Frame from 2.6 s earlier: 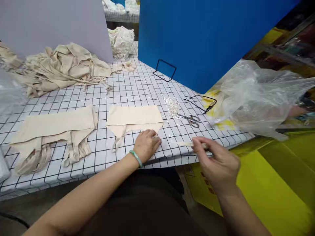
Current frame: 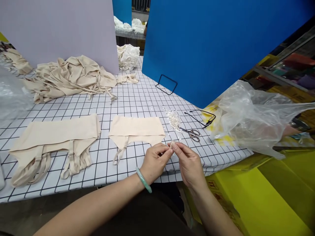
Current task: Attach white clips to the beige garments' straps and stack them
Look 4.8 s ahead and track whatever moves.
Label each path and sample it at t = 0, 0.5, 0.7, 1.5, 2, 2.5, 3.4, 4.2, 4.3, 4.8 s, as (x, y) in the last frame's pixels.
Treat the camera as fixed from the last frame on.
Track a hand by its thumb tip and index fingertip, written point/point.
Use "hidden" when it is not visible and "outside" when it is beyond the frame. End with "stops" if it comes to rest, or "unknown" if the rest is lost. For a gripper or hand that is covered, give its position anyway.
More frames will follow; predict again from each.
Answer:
beige strapped garment: (136, 128) (136, 125) (135, 124) (134, 124) (135, 125) (135, 127) (38, 88) (56, 141) (57, 137) (61, 138)
left hand: (176, 150)/(178, 155) (146, 135)/(149, 136) (145, 132)/(148, 135) (144, 131)/(146, 134) (144, 133)/(149, 134) (120, 117)/(118, 116) outside (29, 137)/(24, 136) (27, 136)/(25, 135) (49, 137)/(46, 127)
right hand: (173, 146)/(171, 145) (151, 135)/(152, 138) (149, 135)/(150, 137) (150, 133)/(149, 133) (151, 138)/(153, 139) (168, 129)/(167, 131) (129, 74)/(136, 69) (86, 123)/(90, 120) (89, 122)/(92, 118) (79, 131)/(83, 122)

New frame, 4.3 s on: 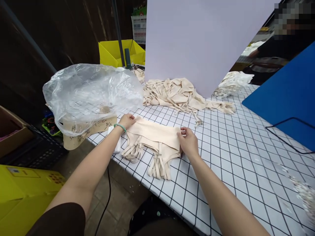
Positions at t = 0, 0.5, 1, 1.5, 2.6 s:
beige strapped garment: (220, 106) (220, 106) (220, 106) (220, 106) (224, 178)
left hand: (135, 122)/(134, 121) (144, 129)/(143, 120) (192, 127)/(188, 120) (223, 129)/(216, 125) (210, 149)/(211, 153)
right hand: (178, 133)/(179, 130) (165, 136)/(167, 128) (193, 124)/(189, 122) (221, 112)/(223, 109) (307, 209)/(305, 208)

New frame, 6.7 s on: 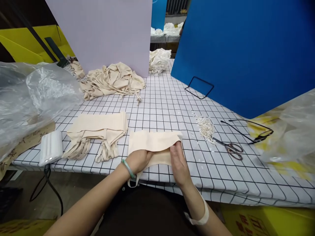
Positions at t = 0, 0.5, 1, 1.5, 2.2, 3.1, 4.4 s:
beige strapped garment: (155, 145) (156, 148) (158, 154) (157, 154) (163, 153) (166, 226) (165, 138)
left hand: (155, 148)/(155, 150) (148, 170)/(148, 160) (138, 184)/(142, 169) (135, 138)/(130, 141) (135, 156)/(137, 153) (113, 189)/(113, 179) (144, 143)/(145, 132)
right hand: (172, 145)/(174, 135) (163, 161)/(168, 146) (177, 201)/(170, 206) (187, 152)/(193, 158) (197, 160)/(196, 162) (237, 204)/(237, 184) (145, 145)/(146, 130)

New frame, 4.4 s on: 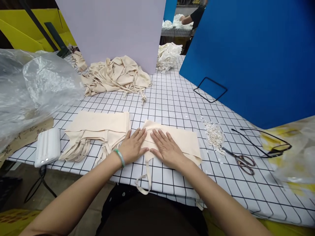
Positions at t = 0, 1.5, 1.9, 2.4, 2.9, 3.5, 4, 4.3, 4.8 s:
beige strapped garment: (171, 143) (169, 143) (167, 146) (165, 153) (166, 149) (167, 147) (167, 139) stops
left hand: (148, 147)/(149, 134) (143, 139)/(145, 130) (142, 161)/(149, 160) (146, 165)/(150, 164) (148, 159)/(150, 159) (148, 152)/(148, 153) (146, 140)/(149, 143) (146, 138)/(148, 140) (146, 137)/(147, 140)
right hand: (149, 149)/(150, 133) (152, 144)/(151, 132) (155, 194)/(146, 188) (158, 196)/(147, 190) (160, 138)/(156, 144) (151, 157)/(150, 162) (149, 145)/(147, 149) (150, 140)/(148, 143) (151, 139)/(150, 141)

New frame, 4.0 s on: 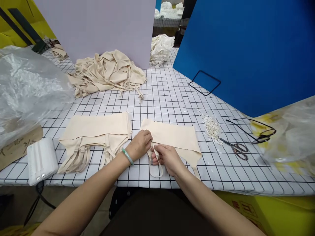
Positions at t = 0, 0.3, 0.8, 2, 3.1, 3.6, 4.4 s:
left hand: (149, 140)/(152, 143) (148, 139)/(151, 141) (149, 138)/(151, 140) (156, 138)/(157, 126) (203, 184)/(206, 182) (203, 168)/(204, 167) (170, 144)/(175, 146)
right hand: (154, 146)/(152, 150) (154, 141)/(152, 144) (154, 139)/(153, 142) (158, 168)/(157, 161) (252, 222)/(235, 213) (216, 141)/(205, 142) (186, 150)/(183, 158)

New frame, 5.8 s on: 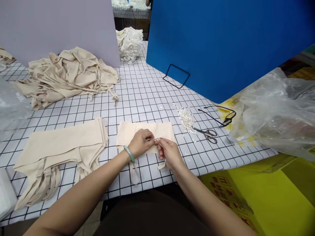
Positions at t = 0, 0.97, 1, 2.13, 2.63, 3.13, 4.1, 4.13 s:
beige strapped garment: (146, 134) (148, 137) (148, 138) (151, 140) (156, 133) (7, 148) (76, 146) (76, 146)
left hand: (153, 140)/(153, 142) (148, 151)/(152, 138) (148, 151)/(152, 138) (125, 127)/(119, 125) (124, 124)/(119, 122) unknown
right hand: (158, 140)/(157, 143) (175, 172)/(175, 165) (176, 174)/(175, 167) (172, 131)/(176, 132) (180, 125)/(186, 120) (100, 95)/(110, 78) (95, 129)/(98, 125) (96, 129)/(99, 125)

